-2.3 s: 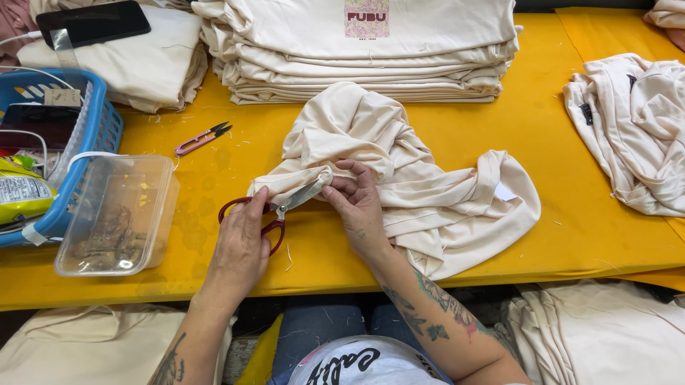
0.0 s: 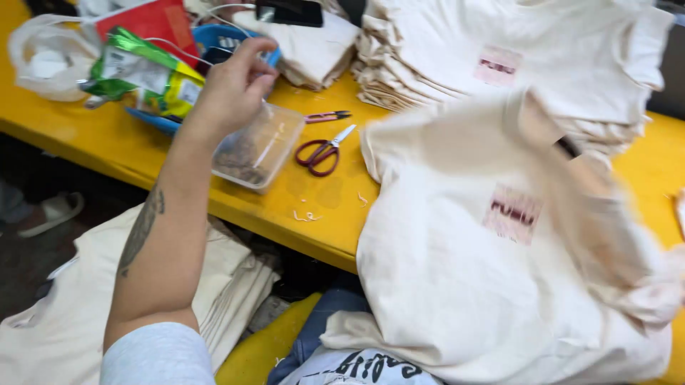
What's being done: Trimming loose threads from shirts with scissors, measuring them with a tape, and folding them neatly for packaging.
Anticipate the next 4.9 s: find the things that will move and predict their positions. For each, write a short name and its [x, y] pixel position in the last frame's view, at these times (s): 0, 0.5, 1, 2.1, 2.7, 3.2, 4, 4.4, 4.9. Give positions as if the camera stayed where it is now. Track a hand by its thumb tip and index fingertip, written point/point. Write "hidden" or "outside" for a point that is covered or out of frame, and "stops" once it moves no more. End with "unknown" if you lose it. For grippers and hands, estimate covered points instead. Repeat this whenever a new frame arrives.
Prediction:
green and yellow snack bag: [148, 75] [148, 75] [254, 33] [305, 103] [300, 91] [307, 86] [331, 88] [261, 63] [162, 90]
left hand: [269, 78]/[276, 52] [90, 44]/[89, 53] outside [241, 123]/[249, 117] [234, 125]/[237, 118] [221, 136]/[228, 125] [230, 129]/[235, 121] [231, 64]/[209, 31] [123, 68]/[105, 39]

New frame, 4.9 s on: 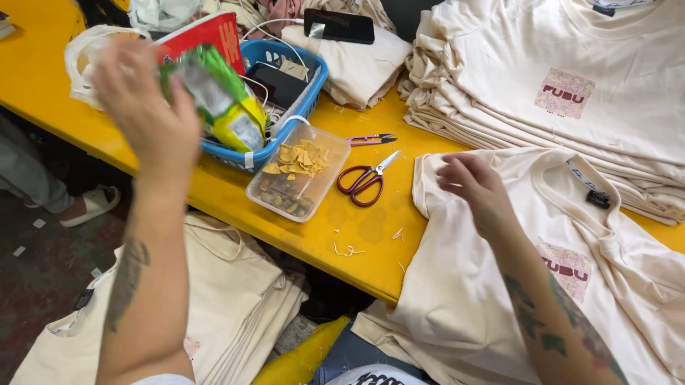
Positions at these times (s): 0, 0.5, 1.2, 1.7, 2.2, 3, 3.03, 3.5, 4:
green and yellow snack bag: [214, 98] [202, 106] stops
left hand: [182, 80]/[169, 52] [265, 105]/[270, 105] [311, 162]/[301, 156] [298, 165]/[294, 161] [300, 169]/[291, 158] [310, 177]/[301, 168] [310, 177]/[301, 168] [312, 164]/[303, 146] unknown
right hand: [451, 162]/[442, 159] [471, 194]/[465, 188] [466, 201]/[461, 197] stops

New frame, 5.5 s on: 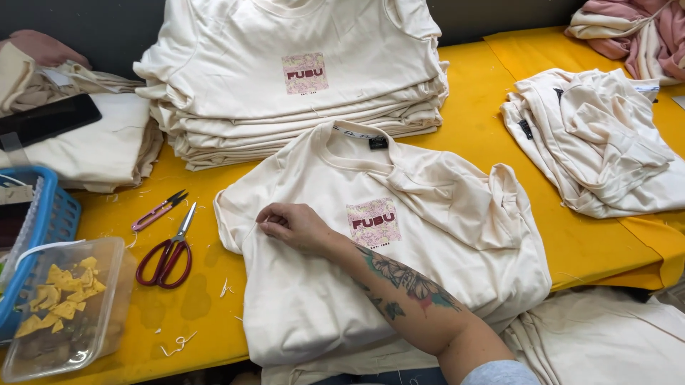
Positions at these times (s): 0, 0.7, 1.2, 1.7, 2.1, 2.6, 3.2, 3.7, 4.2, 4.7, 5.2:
pink thread snips: [159, 211] [159, 211] [159, 211] [159, 211] [159, 211] [167, 202] [323, 267] [325, 271] [329, 268] stops
cream FUBU T-shirt: [375, 248] [377, 247] [372, 258] [370, 265] [374, 260] [364, 261] stops
right hand: [263, 225]/[258, 222] [412, 161]/[416, 160] [412, 218]/[401, 203] [386, 250]/[377, 242] [373, 264]/[372, 262] [356, 242]/[351, 235] [354, 244]/[347, 236] [352, 247]/[346, 238] stops

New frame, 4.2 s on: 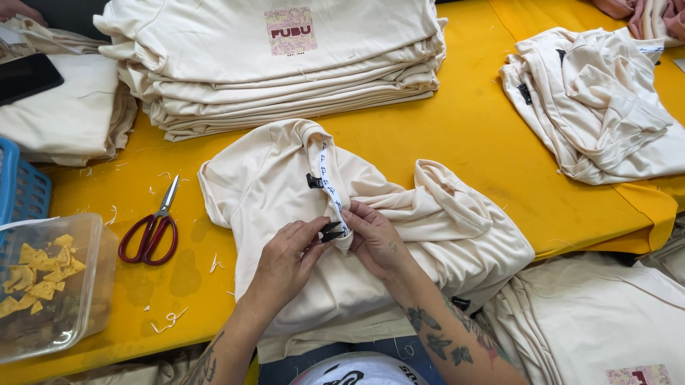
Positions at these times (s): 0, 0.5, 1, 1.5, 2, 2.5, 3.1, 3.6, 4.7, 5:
left hand: [328, 242]/[331, 219] [324, 234]/[331, 220] [322, 234]/[331, 214] [319, 228]/[327, 211] [320, 232]/[329, 213] [322, 231]/[327, 208] [321, 231]/[328, 208] [318, 229]/[326, 207] [312, 229]/[322, 212] [320, 237]/[328, 216]

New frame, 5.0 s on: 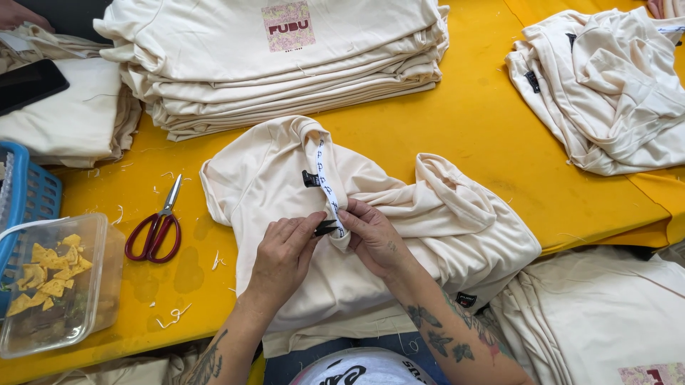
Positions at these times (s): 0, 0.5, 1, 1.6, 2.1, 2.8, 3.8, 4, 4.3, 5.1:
pink thread snips: [316, 231] [312, 232] [271, 214] [293, 232] [296, 232] [271, 208] [169, 178] [161, 188] stops
cream FUBU T-shirt: [355, 228] [355, 228] [355, 227] [353, 226] [351, 227] [352, 224] [368, 213] [377, 216] [377, 216] [376, 207]
left hand: [319, 233]/[326, 212] [316, 231]/[323, 215] [284, 216]/[280, 192] [296, 238]/[300, 223] [298, 235]/[302, 223] [282, 214]/[281, 197] [158, 176]/[166, 172] [197, 176]/[223, 169] [266, 193]/[268, 190] [170, 201]/[160, 200]
right hand: [340, 214]/[333, 207] [340, 215]/[333, 207] [344, 212]/[335, 207] [324, 221]/[317, 223] [320, 220]/[314, 223] [321, 219]/[317, 227] [229, 197]/[241, 201] [274, 143]/[273, 145] [363, 148]/[356, 149] [340, 191]/[346, 188]

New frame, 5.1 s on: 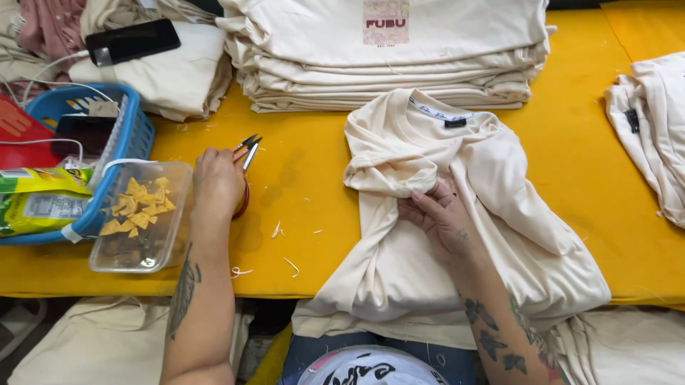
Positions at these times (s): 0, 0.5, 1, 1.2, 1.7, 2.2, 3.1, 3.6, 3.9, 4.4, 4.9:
red-handled scissors: [241, 180] [243, 179] [364, 192] [371, 192] [351, 189] [267, 172] stops
cream FUBU T-shirt: [444, 214] [446, 223] [450, 224] [450, 224] [450, 227] [450, 228] [429, 223] [423, 226] [426, 223] [429, 230] [430, 230]
left hand: [239, 165]/[231, 162] [236, 193]/[220, 193] [332, 205]/[345, 178] [338, 206]/[353, 178] [327, 205]/[335, 179] [281, 175]/[267, 167] [436, 238]/[436, 222] [417, 194]/[409, 175] [439, 252]/[428, 245] [400, 198]/[431, 206] [362, 184]/[399, 192]
right hand: [411, 190]/[416, 188] [422, 194]/[422, 179] [424, 191]/[427, 188] [422, 192]/[426, 188] [418, 192]/[424, 187] [405, 203]/[415, 188] [474, 245]/[495, 217] [461, 255]/[479, 275] [480, 265]/[501, 248] [552, 232]/[543, 228] [540, 225]/[522, 213]

